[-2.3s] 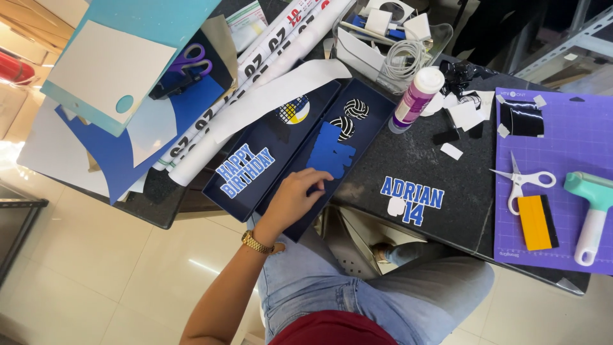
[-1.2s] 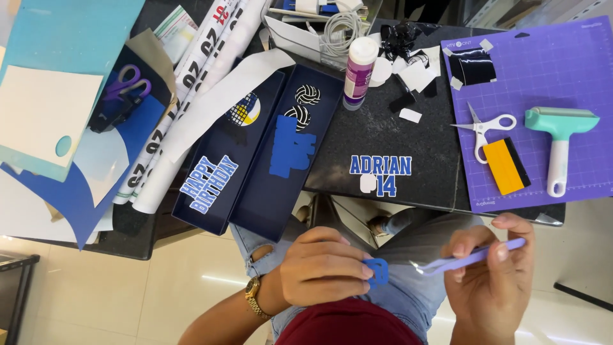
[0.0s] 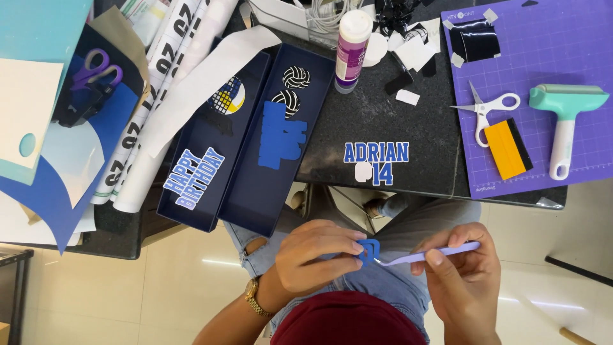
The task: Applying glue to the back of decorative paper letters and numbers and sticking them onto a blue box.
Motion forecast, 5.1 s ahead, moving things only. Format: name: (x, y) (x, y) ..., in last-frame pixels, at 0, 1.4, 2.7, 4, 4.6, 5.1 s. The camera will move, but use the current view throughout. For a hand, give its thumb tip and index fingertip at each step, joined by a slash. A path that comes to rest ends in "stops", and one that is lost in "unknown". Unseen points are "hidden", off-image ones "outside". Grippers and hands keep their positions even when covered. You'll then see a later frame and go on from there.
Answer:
blue paper @ symbol: (368, 251) (380, 172) (334, 98) (395, 186) (394, 197) (442, 250)
lavender craft tweezers: (431, 254) (412, 189) (347, 123) (371, 217) (369, 223) (405, 286)
purple and white glue bottle: (351, 50) (351, 50) (365, 58) (459, 182) (492, 198) outside
left hand: (359, 260)/(361, 262) (359, 195)/(361, 181) (350, 108)/(354, 114) (378, 216)/(379, 219) (373, 218)/(375, 230) (420, 284)/(413, 296)
right hand: (430, 253)/(450, 247) (417, 195)/(428, 195) (356, 74)/(365, 47) (405, 192)/(427, 173) (454, 201)/(473, 173) outside

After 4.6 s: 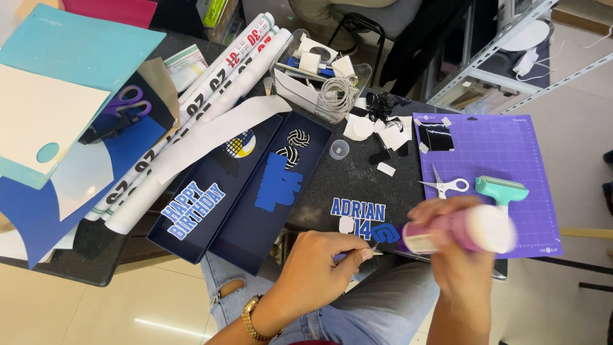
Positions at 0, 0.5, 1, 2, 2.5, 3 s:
blue paper @ symbol: (385, 234) (422, 277) (433, 300) (439, 307) stops
lavender craft tweezers: (364, 254) (393, 306) (398, 336) (396, 344) stops
purple and white glue bottle: (458, 233) (517, 336) outside outside stops
left hand: (368, 250)/(368, 261) (405, 304)/(399, 316) (411, 329)/outside (414, 334)/outside (409, 332)/outside (409, 334)/outside
right hand: (431, 239)/(444, 219) outside outside outside outside outside

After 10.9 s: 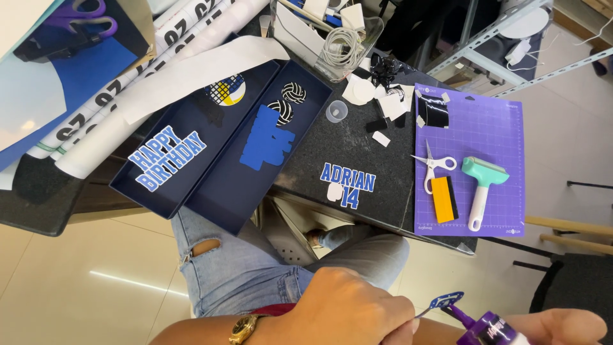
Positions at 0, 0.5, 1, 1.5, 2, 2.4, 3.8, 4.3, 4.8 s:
blue paper @ symbol: (446, 300) (447, 298) (416, 272) (303, 194) (290, 172) (290, 165) (310, 176) (328, 195) (356, 194)
lavender craft tweezers: hidden hidden hidden hidden hidden hidden (313, 242) (330, 270) (406, 231)
purple and white glue bottle: hidden hidden (544, 319) (392, 113) (370, 98) (353, 107) (345, 97) stops
left hand: (405, 311)/(372, 329) (399, 314)/(376, 330) (380, 296)/(364, 306) (293, 218)/(295, 236) (283, 195)/(284, 210) (283, 187)/(285, 204) (326, 207)/(339, 208) (342, 221)/(352, 226) (334, 224)/(344, 216)

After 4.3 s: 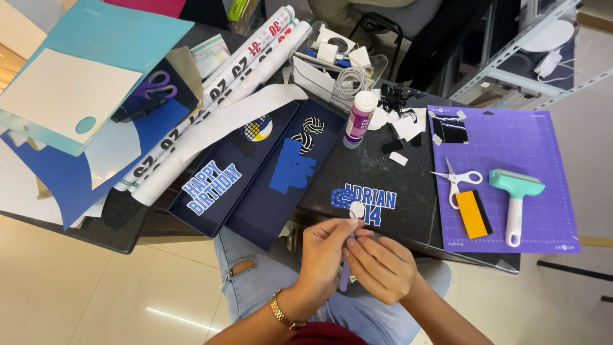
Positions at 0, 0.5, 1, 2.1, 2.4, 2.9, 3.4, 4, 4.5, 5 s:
blue paper @ symbol: (342, 197) (372, 201) (361, 219) (356, 219) stops
lavender craft tweezers: (347, 263) (423, 231) (394, 231) (393, 225) (393, 225) (393, 228) (392, 227) (392, 228) (392, 227) (377, 231)
left hand: (357, 219)/(366, 224) (353, 227)/(363, 221) (346, 210)/(352, 193) (345, 209)/(355, 196) (344, 213)/(357, 201) (345, 215)/(356, 204) (348, 214)/(356, 204) (354, 212)/(356, 203) (356, 210)/(355, 202) (348, 208)/(355, 195)
right hand: (349, 252)/(347, 253) (414, 227)/(417, 233) (392, 228)/(399, 229) (389, 222)/(396, 224) (389, 222)/(396, 223) (388, 225)/(397, 225) (387, 224)/(396, 223) (387, 225)/(395, 224) (388, 224)/(397, 226) (375, 229)/(373, 222)

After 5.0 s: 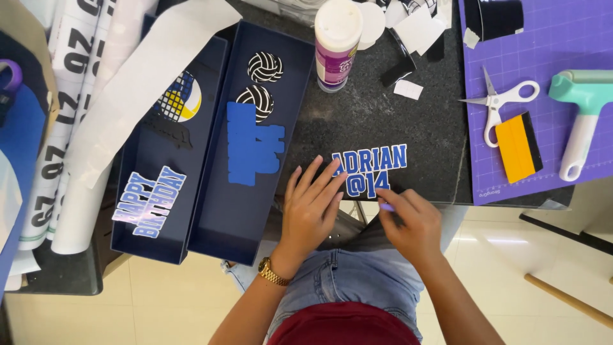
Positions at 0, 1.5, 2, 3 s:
lavender craft tweezers: (387, 206) (373, 214) (373, 217) (398, 225)
left hand: (343, 192)/(350, 175) (347, 194)/(359, 181) (346, 203)/(357, 196) (349, 214)/(358, 202)
right hand: (383, 202)/(379, 195) (366, 202)/(364, 190) (367, 204)/(365, 195) (384, 211)/(384, 207)

